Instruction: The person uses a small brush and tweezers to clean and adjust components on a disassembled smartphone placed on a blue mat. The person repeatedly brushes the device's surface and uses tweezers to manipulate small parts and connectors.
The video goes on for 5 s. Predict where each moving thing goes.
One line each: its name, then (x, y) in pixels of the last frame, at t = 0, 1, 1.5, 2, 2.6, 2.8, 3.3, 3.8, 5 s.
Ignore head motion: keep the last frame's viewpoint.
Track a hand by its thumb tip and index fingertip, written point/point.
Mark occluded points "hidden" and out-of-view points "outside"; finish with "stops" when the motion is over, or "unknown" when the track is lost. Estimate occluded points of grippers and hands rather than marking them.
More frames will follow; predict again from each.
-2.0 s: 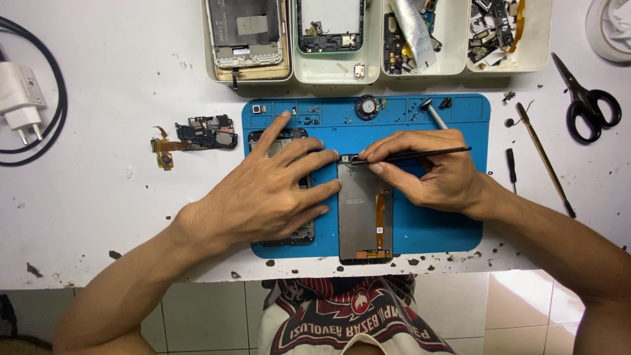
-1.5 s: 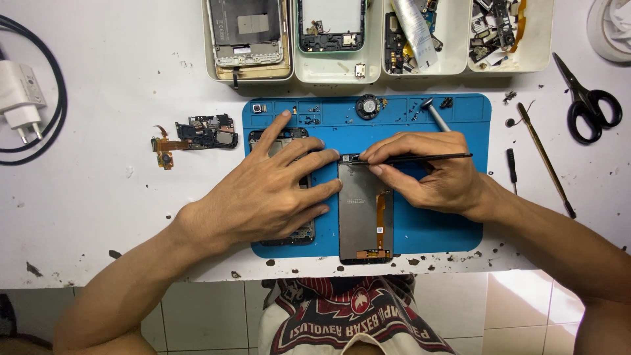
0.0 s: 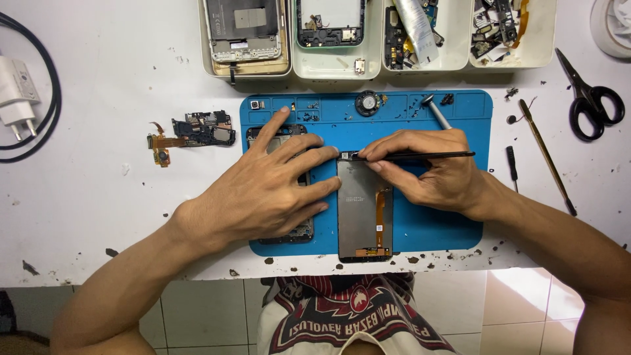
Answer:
black ESD tweezers: (414, 156) (474, 88) (491, 86) (495, 94) (519, 106) (532, 119) (509, 131) (502, 132) (511, 144)
phone display panel with orange flex cable: (365, 207) (365, 207) (365, 207) (366, 207) (378, 211) (376, 204) (371, 193) stops
left hand: (327, 205)/(335, 182) (329, 206)/(337, 182) (354, 213)/(346, 158) (362, 212)/(346, 154) (371, 200)/(358, 163) (370, 183)/(373, 157) (363, 173)/(366, 152) stops
right hand: (371, 165)/(369, 157) (444, 98)/(436, 91) (457, 97)/(445, 93) (455, 105)/(441, 99) (465, 124)/(459, 107) (459, 136)/(460, 118) (454, 146)/(456, 133) (448, 145)/(452, 133) (446, 156)/(452, 142)

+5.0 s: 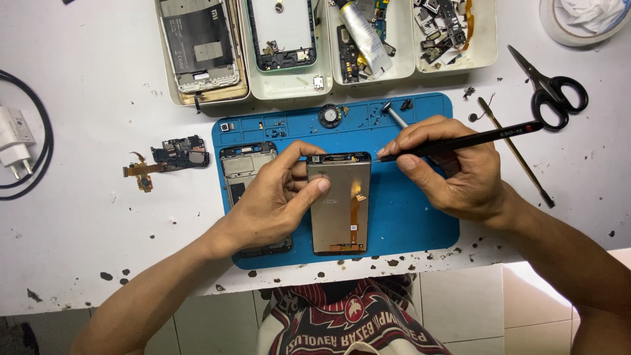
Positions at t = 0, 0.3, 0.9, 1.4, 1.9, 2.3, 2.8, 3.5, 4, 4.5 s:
black ESD tweezers: (456, 142) (456, 154) (449, 126) (424, 119) (410, 125) (408, 128) (430, 120) (460, 126) (431, 142) (423, 140)
left hand: (327, 184)/(331, 164) (326, 184)/(330, 164) (327, 184)/(332, 165) (327, 184)/(332, 165) (327, 183)/(331, 170) (327, 182)/(332, 169) (322, 177)/(327, 156) (337, 203)/(326, 156) (325, 198)/(306, 144) (353, 229)/(347, 172)
right hand: (400, 159)/(403, 145) (397, 165)/(399, 152) (402, 154)/(398, 143) (402, 143)/(391, 138) (400, 141)/(384, 138) (400, 143)/(384, 140) (414, 141)/(401, 135) (416, 149)/(410, 141) (387, 161)/(385, 149) (382, 157)/(382, 143)

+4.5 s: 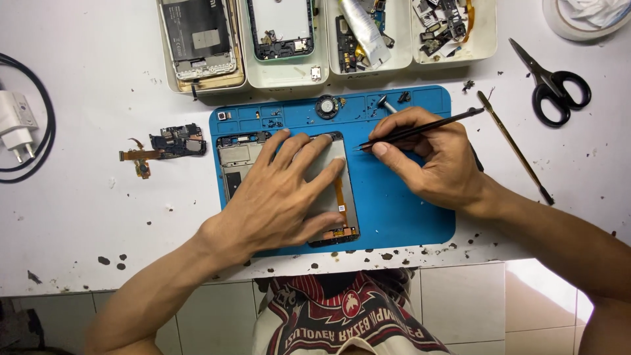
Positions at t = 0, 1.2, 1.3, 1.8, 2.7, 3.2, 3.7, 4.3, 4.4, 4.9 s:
black ESD tweezers: (418, 129) (406, 142) (406, 140) (407, 138) (409, 136) (406, 142) (405, 136) (406, 133) (407, 135) (408, 128)
left hand: (346, 219)/(341, 161) (343, 216)/(332, 170) stops
right hand: (376, 146)/(377, 132) (366, 155)/(366, 142) (366, 154)/(365, 141) (367, 152)/(367, 140) (368, 152)/(368, 138) (366, 155)/(365, 140) (365, 150)/(365, 138) (367, 150)/(367, 135) (366, 151)/(367, 137) (367, 145)/(368, 131)

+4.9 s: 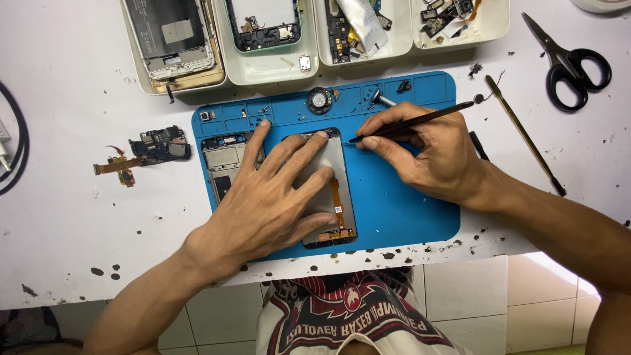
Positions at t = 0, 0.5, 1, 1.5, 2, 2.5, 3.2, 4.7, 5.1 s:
right hand: (364, 143)/(364, 128) (363, 144)/(362, 130) (361, 145)/(361, 133) (364, 146)/(363, 134) (363, 147)/(363, 136) (364, 147)/(363, 136) (364, 148)/(363, 137) (365, 152)/(362, 143) (365, 149)/(365, 138)

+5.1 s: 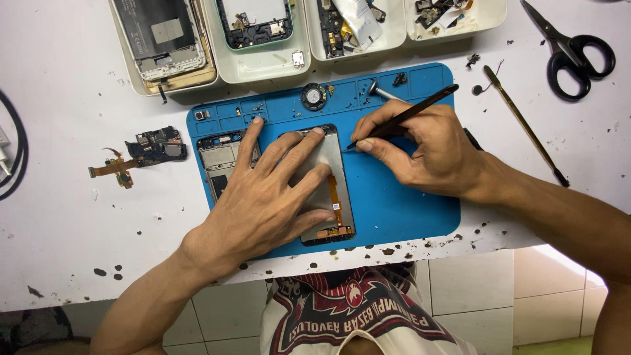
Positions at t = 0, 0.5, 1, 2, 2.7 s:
black ESD tweezers: (400, 118) (397, 121) (396, 120) (440, 133) (405, 131)
left hand: (338, 215)/(323, 169) (338, 215)/(322, 168) (340, 217)/(323, 168) (322, 190)/(331, 169) (314, 163)/(330, 161)
right hand: (360, 145)/(360, 134) (361, 148)/(358, 138) (359, 149)/(356, 139) (387, 161)/(379, 148) (368, 161)/(360, 153)

